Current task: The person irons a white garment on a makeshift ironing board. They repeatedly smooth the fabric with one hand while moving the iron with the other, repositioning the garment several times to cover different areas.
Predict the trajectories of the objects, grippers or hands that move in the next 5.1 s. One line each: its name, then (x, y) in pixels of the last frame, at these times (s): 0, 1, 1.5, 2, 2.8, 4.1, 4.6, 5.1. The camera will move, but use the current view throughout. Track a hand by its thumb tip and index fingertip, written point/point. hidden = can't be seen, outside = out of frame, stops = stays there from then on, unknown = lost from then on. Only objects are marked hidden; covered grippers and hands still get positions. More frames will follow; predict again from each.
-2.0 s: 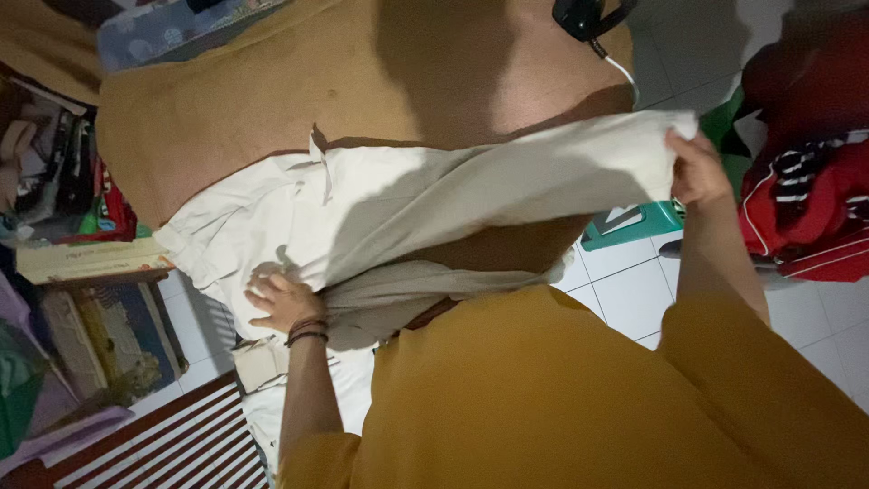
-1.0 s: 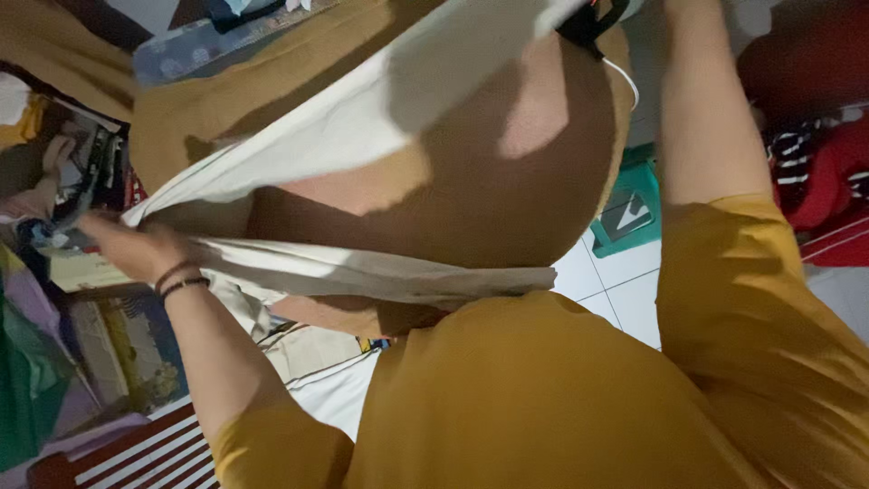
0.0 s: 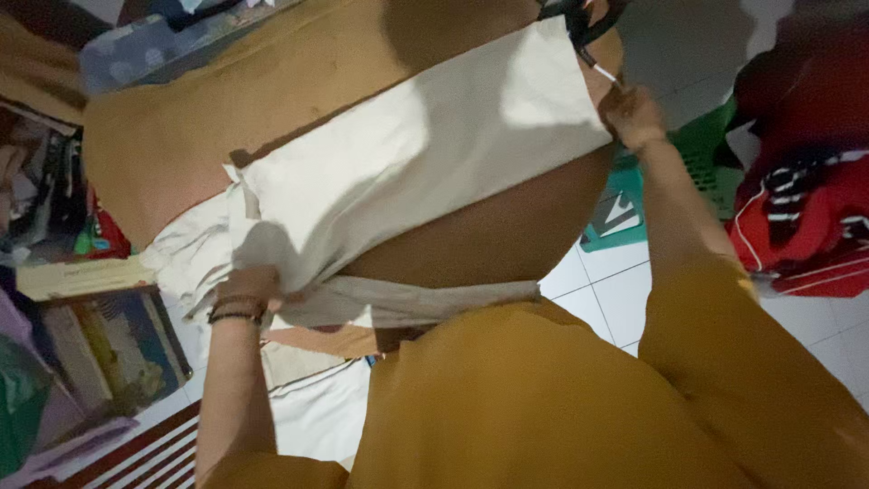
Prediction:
white trousers: (353, 190) (353, 205) (353, 205) (353, 205) (353, 205) (360, 208) (357, 199) (359, 192)
black and chrome clothes iron: (587, 16) (553, 132) (530, 145) (530, 138) (526, 172) (416, 161) (515, 168) (450, 201)
left hand: (307, 301)/(274, 289) (436, 222)/(431, 192) (427, 232)/(404, 205) (439, 254)/(405, 225) (438, 257)/(403, 236) (301, 274)/(308, 258) (288, 280)/(299, 259) (329, 270)/(340, 254)
right hand: (609, 114)/(622, 103) (594, 141)/(601, 129) (553, 132)/(552, 127) (556, 114)/(557, 112) (550, 152)/(546, 144) (441, 133)/(444, 131) (553, 148)/(571, 133) (468, 193)/(475, 177)

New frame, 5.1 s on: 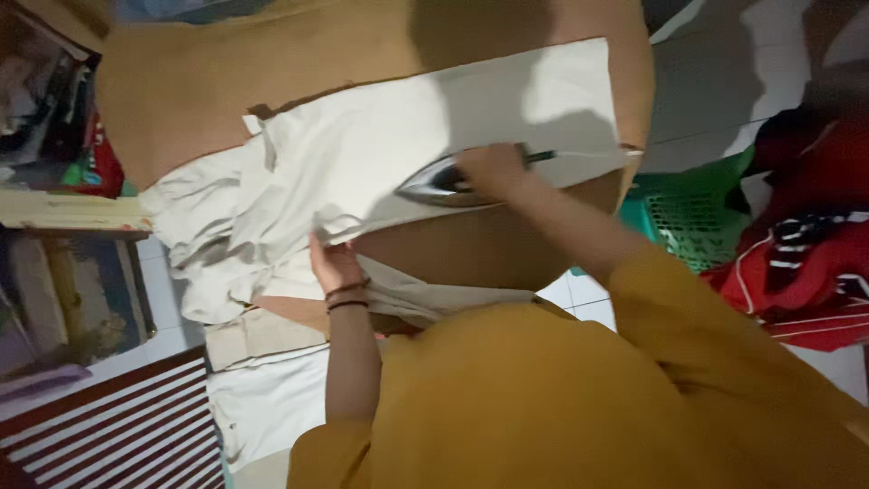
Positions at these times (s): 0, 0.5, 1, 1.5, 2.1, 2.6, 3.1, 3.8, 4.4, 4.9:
white trousers: (353, 166) (365, 168) (366, 174) (366, 175) (374, 182) (363, 186) (360, 187) (356, 191) (355, 189) (355, 180)
black and chrome clothes iron: (455, 179) (605, 132) (441, 115) (609, 88) (442, 120) (553, 149) (451, 203) (425, 212) (598, 160) (437, 160)
left hand: (311, 236)/(324, 222) (329, 233)/(333, 234) (342, 234)/(341, 236) (341, 234)/(344, 234) (349, 241)/(350, 246) (313, 260)/(318, 253) (303, 259)/(313, 258) (303, 261)/(309, 256) (299, 264)/(304, 255) (294, 257)/(303, 244)
right hand: (464, 184)/(473, 170) (607, 125)/(626, 117) (450, 92)/(445, 92) (627, 78)/(639, 65) (461, 95)/(459, 94) (560, 150)/(574, 136) (460, 191)/(466, 190) (434, 201)/(426, 197) (608, 157)/(621, 141) (447, 149)/(437, 138)

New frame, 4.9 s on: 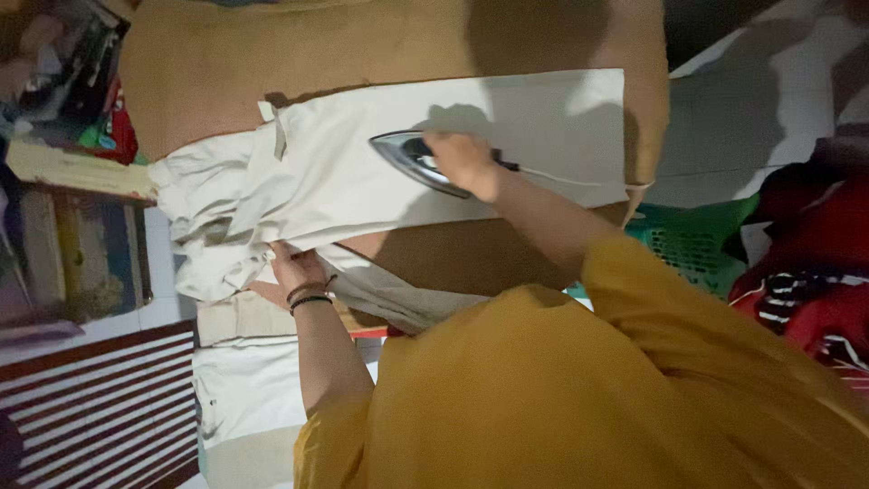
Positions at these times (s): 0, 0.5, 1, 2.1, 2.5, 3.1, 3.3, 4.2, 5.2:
white trousers: (346, 170) (350, 167) (350, 177) (344, 168) (334, 165) (336, 161) (331, 164) (328, 181) (329, 173)
black and chrome clothes iron: (428, 160) (580, 150) (398, 127) (448, 118) (445, 120) (442, 118) (439, 120) (378, 129) (349, 86)
left hand: (275, 239)/(286, 228) (270, 239)/(273, 229) (290, 232)/(308, 232) (302, 103)/(279, 90) (256, 81)/(251, 74) (265, 71)/(262, 67) (297, 64)/(289, 44) (282, 99)/(282, 98) (212, 116)/(200, 113)
right hand: (439, 151)/(430, 139) (596, 145)/(602, 134) (406, 121)/(387, 107) (462, 117)/(460, 100) (462, 120)/(459, 104) (454, 124)/(456, 103) (452, 125)/(453, 102) (392, 131)/(388, 120) (373, 86)/(368, 68)

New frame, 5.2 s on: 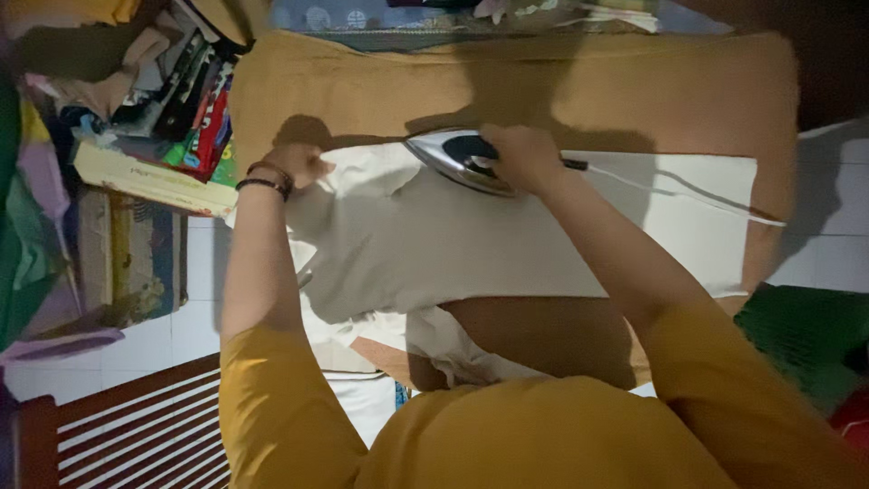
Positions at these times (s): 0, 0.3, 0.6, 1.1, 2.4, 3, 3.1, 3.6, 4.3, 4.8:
black and chrome clothes iron: (468, 159) (447, 178) (434, 183) (610, 225) (485, 257) (692, 280) (638, 292) (693, 253) (434, 287) (457, 290)
left hand: (330, 170)/(318, 166) (317, 148)/(307, 139) (316, 148)/(297, 128) (396, 287)/(382, 273) (383, 305)/(369, 300) (370, 306)/(375, 303) (367, 307)/(373, 299) (339, 312)/(341, 299) (348, 333)/(352, 345) (343, 336)/(348, 352)
right hand: (492, 162)/(490, 144) (460, 169)/(452, 163) (444, 165)/(449, 163) (612, 220)/(627, 211) (495, 245)/(480, 236) (709, 282)/(710, 268) (659, 298)/(650, 282) (708, 250)/(714, 242) (444, 276)/(428, 273) (466, 282)/(456, 279)

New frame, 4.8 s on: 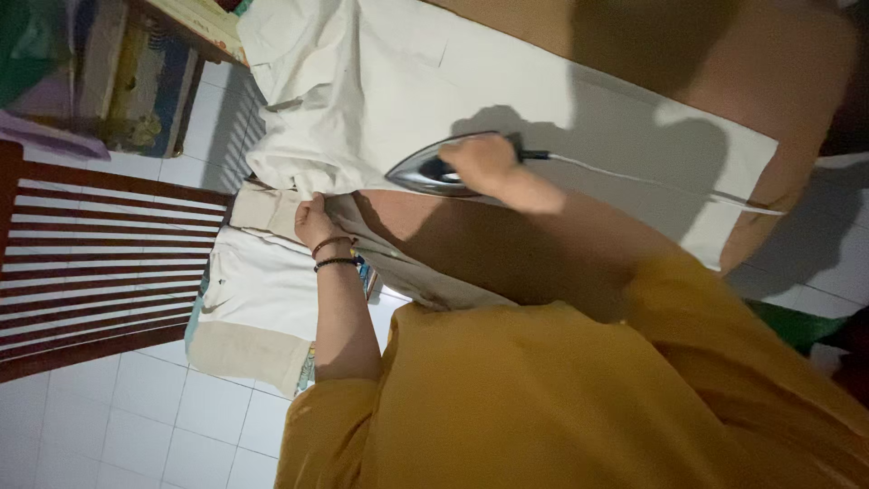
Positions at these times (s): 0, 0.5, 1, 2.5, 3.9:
white trousers: (424, 109) (417, 110) (413, 137) (433, 85) (433, 85)
black and chrome clothes iron: (448, 167) (413, 172) (437, 109) (629, 189) (627, 89)
left hand: (317, 193)/(320, 209) (319, 193)/(322, 206) (316, 197)/(318, 210) (482, 146)/(473, 110) (424, 120)/(398, 95)
right hand: (459, 160)/(449, 156) (420, 165)/(408, 157) (457, 99)/(444, 82) (643, 198)/(654, 192) (652, 90)/(660, 68)

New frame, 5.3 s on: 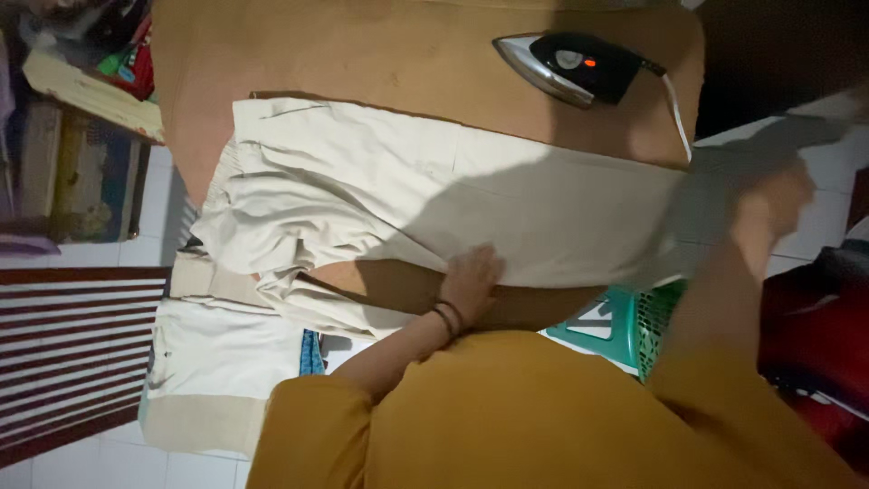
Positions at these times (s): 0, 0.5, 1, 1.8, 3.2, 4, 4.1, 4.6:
white trousers: (428, 204) (426, 205) (416, 200) (407, 199) (415, 196) (403, 213) stops
black and chrome clothes iron: (570, 68) (576, 74) (455, 160) (430, 247) (496, 207) (476, 173) (449, 175) (387, 145)
left hand: (495, 300)/(500, 259) (369, 260)/(347, 264) (326, 257)/(328, 254) (314, 279)/(326, 273) (331, 288)/(341, 286) (313, 252)/(319, 265) (283, 206)/(288, 213) (300, 134)/(270, 120)
right hand: (755, 182)/(800, 168) (588, 60)/(610, 38) (473, 151)/(480, 130) (449, 243)/(444, 232) (518, 199)/(523, 191) (506, 175)/(499, 155) (477, 163)/(470, 157) (416, 138)/(412, 124)

